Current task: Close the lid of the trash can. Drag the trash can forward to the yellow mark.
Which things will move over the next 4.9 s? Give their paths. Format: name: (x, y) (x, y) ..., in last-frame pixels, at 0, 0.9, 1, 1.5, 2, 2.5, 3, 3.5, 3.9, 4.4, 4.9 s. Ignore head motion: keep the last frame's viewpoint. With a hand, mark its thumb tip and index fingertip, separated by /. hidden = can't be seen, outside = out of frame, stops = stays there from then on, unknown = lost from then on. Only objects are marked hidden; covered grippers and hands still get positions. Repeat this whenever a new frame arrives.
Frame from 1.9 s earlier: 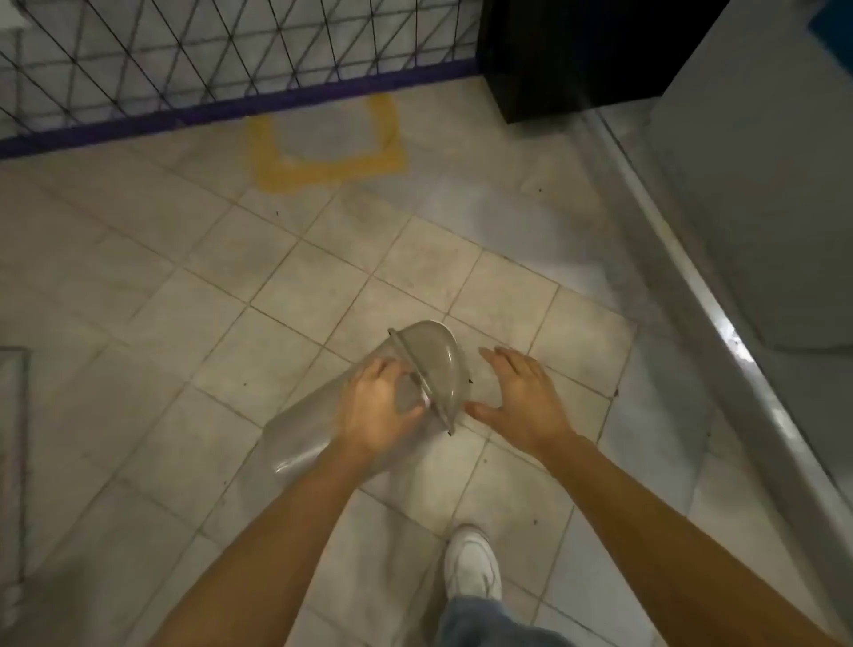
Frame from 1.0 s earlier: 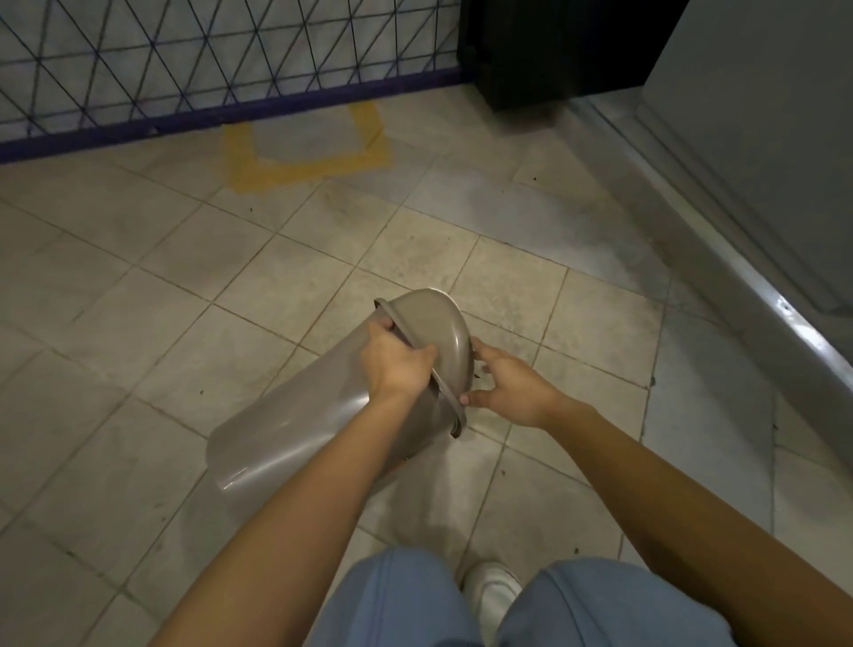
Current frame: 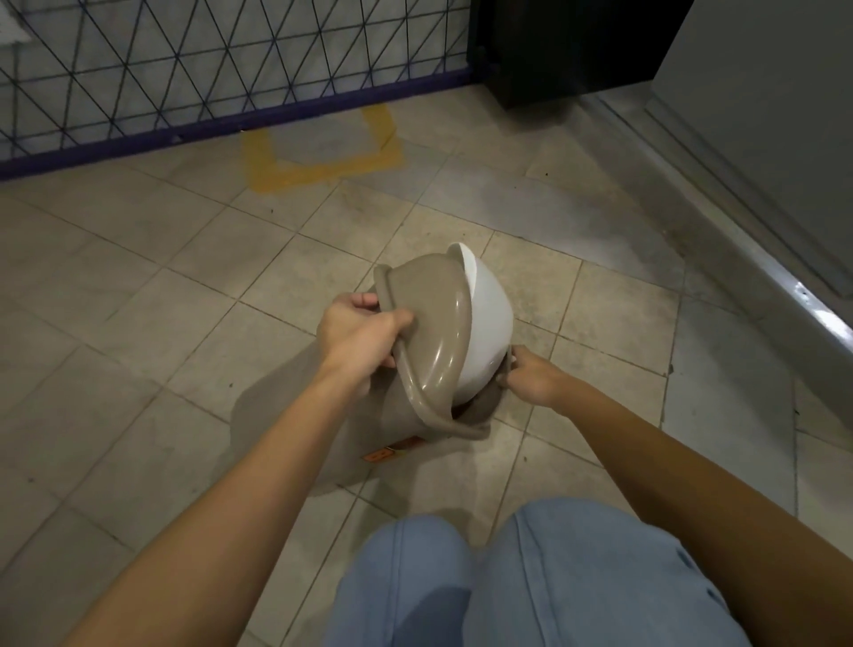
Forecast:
beige trash can with white swing lid: (389, 363) (418, 316) (421, 320) (418, 340) (418, 350) (408, 338) (394, 307) (383, 271) (378, 241) (377, 220) (361, 205)
left hand: (409, 316)/(384, 300) (329, 324)/(328, 301) (333, 331)/(339, 309) (328, 363)/(336, 333) (370, 418)/(322, 309) (386, 410)/(321, 300) (366, 369)/(321, 283) (349, 329)/(305, 248) (342, 294)/(300, 212) (352, 261)/(290, 234) (338, 252)/(278, 232)
right hand: (495, 377)/(502, 351) (494, 338)/(502, 300) (496, 337)/(509, 294) (490, 367)/(507, 299) (488, 420)/(501, 269) (471, 407)/(500, 252) (455, 368)/(459, 262) (439, 328)/(440, 254) (422, 295)/(443, 197) (411, 247)/(440, 196) (398, 238)/(425, 188)

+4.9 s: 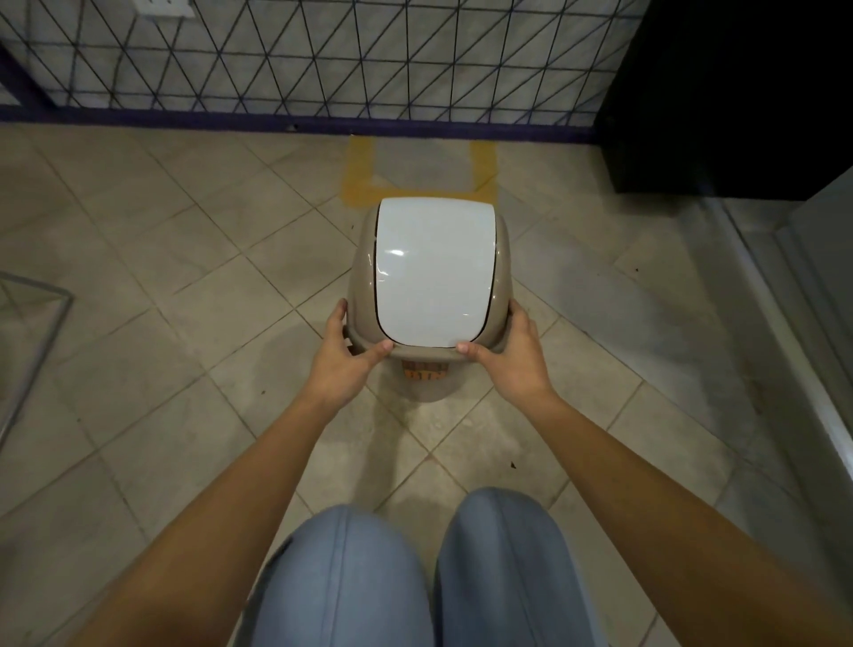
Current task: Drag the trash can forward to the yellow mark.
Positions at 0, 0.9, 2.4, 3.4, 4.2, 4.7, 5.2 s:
beige trash can with white swing lid: (429, 297) (430, 277) (420, 189) (419, 166) (417, 121) (421, 103) (422, 96)
left hand: (392, 341)/(344, 296) (397, 322)/(354, 273) (401, 226)/(358, 168) (400, 198)/(357, 166) (399, 150)/(363, 120) (404, 133)/(371, 98) (402, 121)/(374, 90)
right hand: (454, 345)/(499, 295) (453, 326)/(495, 271) (437, 233)/(479, 168) (442, 208)/(471, 176) (433, 168)/(464, 137) (439, 145)/(460, 107) (435, 132)/(466, 92)

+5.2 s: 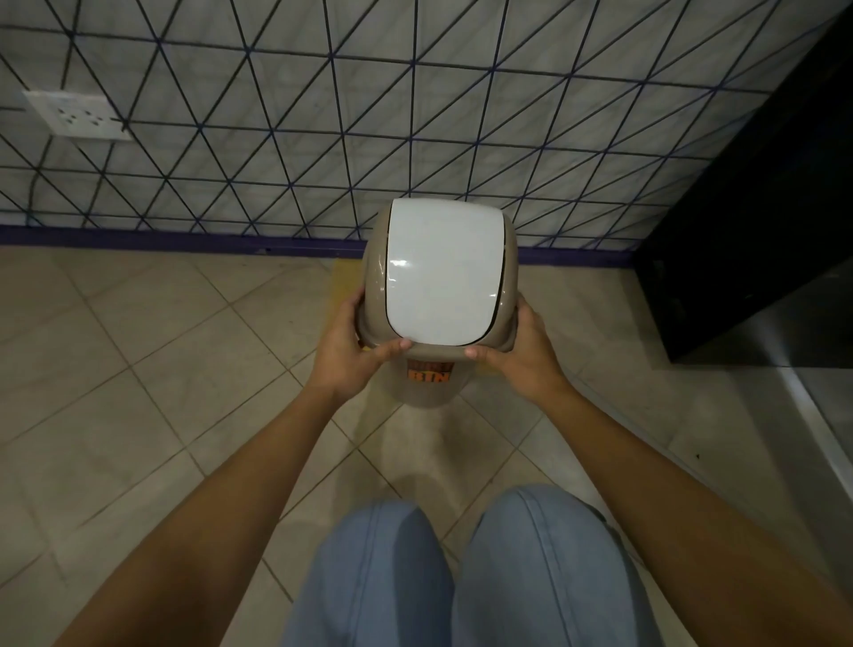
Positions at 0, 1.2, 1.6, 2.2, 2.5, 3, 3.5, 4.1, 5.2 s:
beige trash can with white swing lid: (439, 299) (437, 264) (437, 245) (438, 223) (438, 212) stops
left hand: (410, 341)/(368, 284) (415, 310)/(372, 231) (416, 289)/(374, 212) (415, 264)/(377, 190) (414, 258)/(381, 182) (408, 249)/(379, 174) (405, 249)/(376, 200) (409, 247)/(383, 200) (414, 245)/(379, 185)
right hand: (458, 355)/(497, 286) (461, 307)/(504, 231) (461, 285)/(500, 211) (461, 262)/(497, 192) (463, 256)/(495, 183) (460, 249)/(493, 178) (471, 252)/(501, 194) (475, 252)/(506, 195) (464, 252)/(504, 197)

